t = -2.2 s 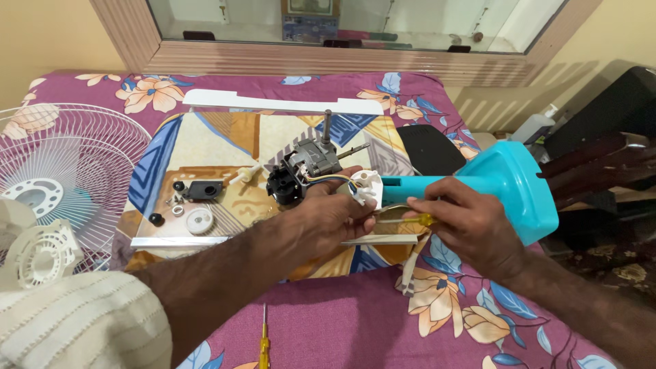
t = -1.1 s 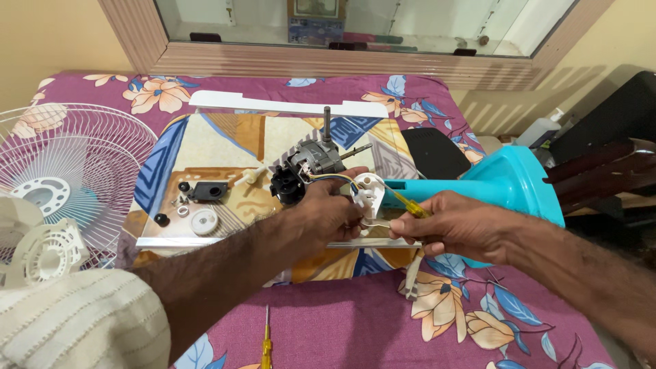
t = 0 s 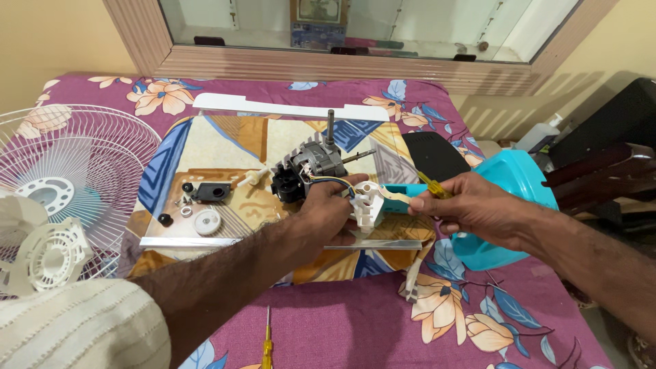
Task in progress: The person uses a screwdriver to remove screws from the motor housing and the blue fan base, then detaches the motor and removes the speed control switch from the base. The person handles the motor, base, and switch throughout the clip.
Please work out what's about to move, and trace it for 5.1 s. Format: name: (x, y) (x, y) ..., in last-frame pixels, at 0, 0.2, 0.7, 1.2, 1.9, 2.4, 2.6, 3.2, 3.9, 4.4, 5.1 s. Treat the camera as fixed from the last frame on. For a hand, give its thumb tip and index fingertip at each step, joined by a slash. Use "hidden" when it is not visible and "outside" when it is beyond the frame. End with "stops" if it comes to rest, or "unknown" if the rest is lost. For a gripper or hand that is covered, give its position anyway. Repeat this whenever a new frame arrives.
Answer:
yellow-handled screwdriver: (427, 181) (428, 184) (425, 186) (422, 190) (412, 213) (417, 199) (420, 198) (372, 168) (338, 128) (341, 137) (338, 145)
flat curved metal link: (397, 196) (397, 198) (395, 198) (394, 202) (392, 185) (394, 165) (396, 162) (338, 179) (316, 206) (316, 200) (324, 202)
grey fan motor: (315, 164) (314, 165) (315, 165) (316, 166) (318, 171) (326, 196) stops
white plastic neck bracket: (367, 204) (367, 204) (367, 206) (368, 205) (361, 216) (359, 223) stops
left hand: (347, 207)/(367, 178) (347, 209)/(366, 179) (346, 209)/(367, 180) (349, 205)/(365, 179) (334, 211)/(332, 214) (367, 163)/(375, 177) (372, 158)/(379, 177) (322, 164)/(328, 170) (318, 165)/(326, 164) (318, 165)/(316, 158) (323, 168)/(320, 165)
right hand: (412, 203)/(417, 220) (413, 205)/(417, 221) (408, 206)/(410, 222) (406, 208)/(405, 227) (426, 203)/(408, 187) (435, 175)/(416, 163) (443, 175)/(419, 159) (352, 196)/(350, 190) (329, 157)/(320, 157) (333, 162)/(332, 158) (331, 165)/(329, 164)

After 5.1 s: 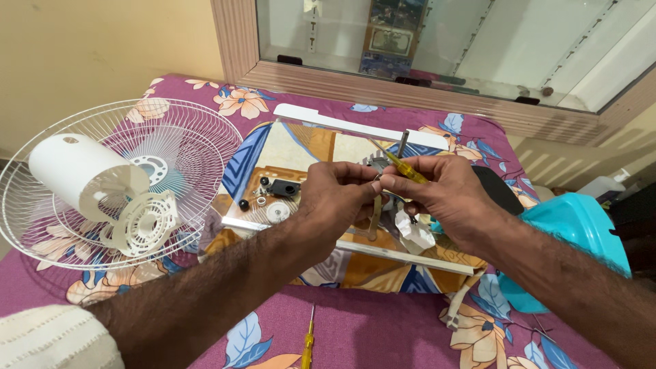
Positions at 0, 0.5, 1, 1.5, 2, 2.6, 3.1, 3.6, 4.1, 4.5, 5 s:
yellow-handled screwdriver: (398, 163) (382, 165) (344, 168) (325, 146) (323, 140) (320, 154) (317, 156) (363, 131) (428, 163) (416, 155) (410, 155)
flat curved metal link: (375, 214) (367, 220) (342, 221) (320, 195) (308, 193) (298, 186) (289, 185) (286, 178) (275, 170) (275, 173) (269, 175)
left hand: (381, 182)/(376, 180) (364, 193)/(362, 187) (331, 198)/(332, 187) (310, 168)/(311, 167) (295, 160)/(298, 162) (287, 161)/(286, 167) (281, 170)/(290, 164) (274, 147)/(273, 150) (272, 165)/(266, 153) (283, 167)/(271, 146) (272, 161)/(272, 146)
right hand: (388, 181)/(385, 180) (373, 187)/(373, 185) (334, 186)/(344, 186) (316, 162)/(321, 164) (314, 152)/(316, 160) (315, 168)/(322, 176) (312, 171)/(317, 182) (352, 141)/(355, 146) (414, 170)/(417, 177) (402, 165)/(402, 174) (397, 166)/(399, 172)

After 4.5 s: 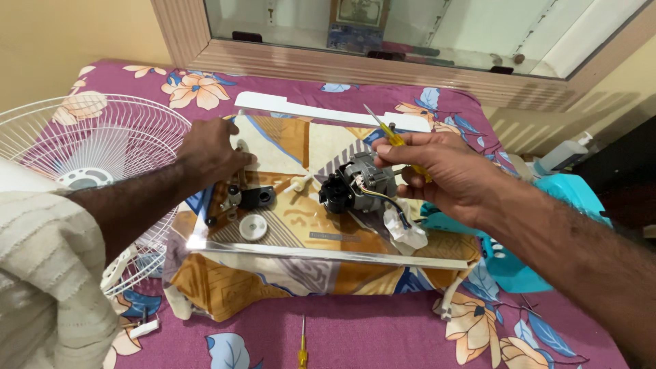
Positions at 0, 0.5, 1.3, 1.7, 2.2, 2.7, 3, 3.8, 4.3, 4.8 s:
yellow-handled screwdriver: (394, 138) (387, 139) (386, 144) (344, 133) (271, 142) (270, 124) (306, 99) (365, 90) (366, 94) (351, 110)
flat curved metal link: (242, 166) (235, 169) (240, 173) (240, 173) (255, 173) (263, 135) (268, 105) (322, 90) (323, 98) (310, 122)
left hand: (250, 158)/(233, 136) (237, 153)/(234, 136) (206, 149)/(194, 138) (224, 152)/(225, 147) (234, 144)/(229, 148) (218, 117)/(218, 113) (249, 87)/(252, 85) (303, 70)/(304, 68) (307, 80)/(306, 78) (290, 118)/(284, 118)
right hand: (380, 151)/(380, 160) (374, 152)/(376, 158) (375, 157)/(378, 163) (336, 147)/(335, 155) (252, 161)/(275, 172) (256, 144)/(263, 144) (278, 119)/(279, 117) (330, 108)/(328, 105) (334, 112)/(330, 105) (333, 129)/(327, 124)

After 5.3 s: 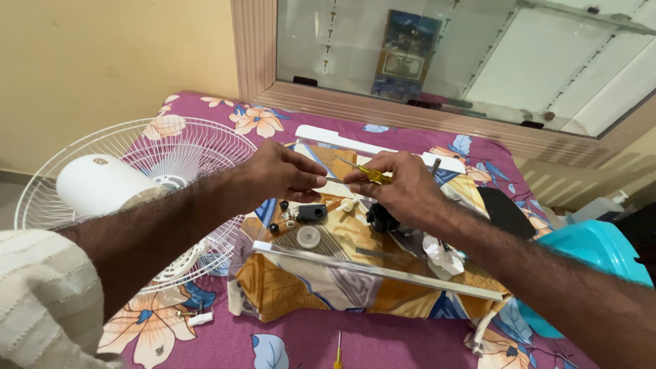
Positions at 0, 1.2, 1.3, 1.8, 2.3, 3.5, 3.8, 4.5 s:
yellow-handled screwdriver: (368, 172) (331, 176) (334, 169) (418, 124) (481, 187) (430, 222) (461, 206) (457, 224)
flat curved metal link: (336, 180) (313, 193) (313, 191) (324, 182) (317, 179) stops
grey fan motor: (402, 222) (402, 222) (402, 222) (402, 222) (418, 210) (395, 199) (407, 197) (402, 204)
white plastic neck bracket: (443, 257) (443, 257) (443, 257) (443, 257) (443, 257) (420, 247) (435, 242) (432, 251)
left hand: (320, 180)/(322, 178) (295, 206)/(295, 195) (290, 204)/(291, 193) (318, 178)/(318, 169) (397, 208)/(378, 200) (376, 244)/(371, 224) (397, 230)/(392, 211) (371, 212)/(355, 176)
right hand: (354, 190)/(350, 184) (331, 192)/(328, 176) (338, 189)/(333, 176) (393, 143)/(391, 140) (459, 197)/(465, 212) (413, 246)/(428, 237) (433, 229)/(451, 225) (434, 248)/(454, 243)

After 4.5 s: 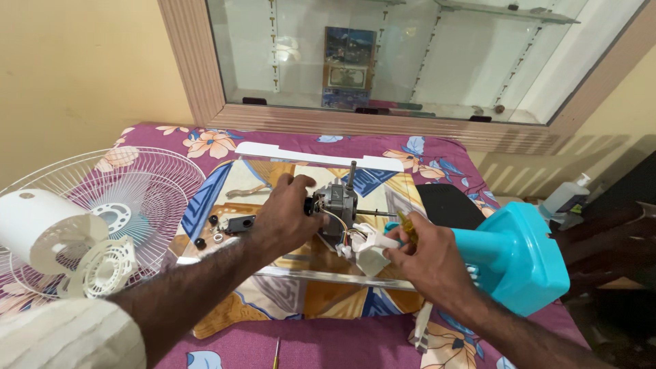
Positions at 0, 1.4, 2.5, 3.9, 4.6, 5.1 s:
yellow-handled screwdriver: (406, 223) (396, 246) (392, 177) (392, 186) (394, 188) (388, 187)
grey fan motor: (333, 209) (332, 210) (328, 224) (321, 230) stops
left hand: (324, 221)/(308, 187) (342, 238)/(313, 231) (338, 261)/(314, 245) (321, 273)/(307, 249) stops
right hand: (386, 250)/(405, 242) (387, 270)/(402, 258) (385, 197)/(376, 198) (378, 206)/(372, 208) (378, 205)/(377, 217) (373, 197)/(381, 212)

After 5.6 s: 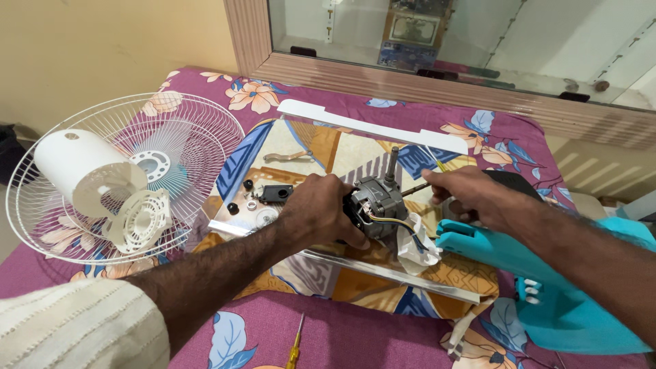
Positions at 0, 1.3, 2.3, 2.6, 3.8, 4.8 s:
yellow-handled screwdriver: (440, 166) (432, 128) (438, 119) (444, 119) (501, 170) (479, 187)
grey fan motor: (376, 207) (380, 202) (396, 196) (396, 195) (372, 192) (360, 189)
white plastic neck bracket: (417, 244) (421, 243) (431, 241) (431, 240) (414, 230) (403, 229)
left hand: (360, 246)/(346, 218) (367, 243)/(355, 216) (383, 230)/(368, 207) (384, 227)/(362, 207) (358, 229)/(347, 198) (346, 227)/(328, 206)
right hand: (426, 175)/(436, 195) (406, 151)/(402, 150) (419, 140)/(420, 141) (421, 140)/(418, 141) (471, 193)/(466, 190) (450, 206)/(445, 205)

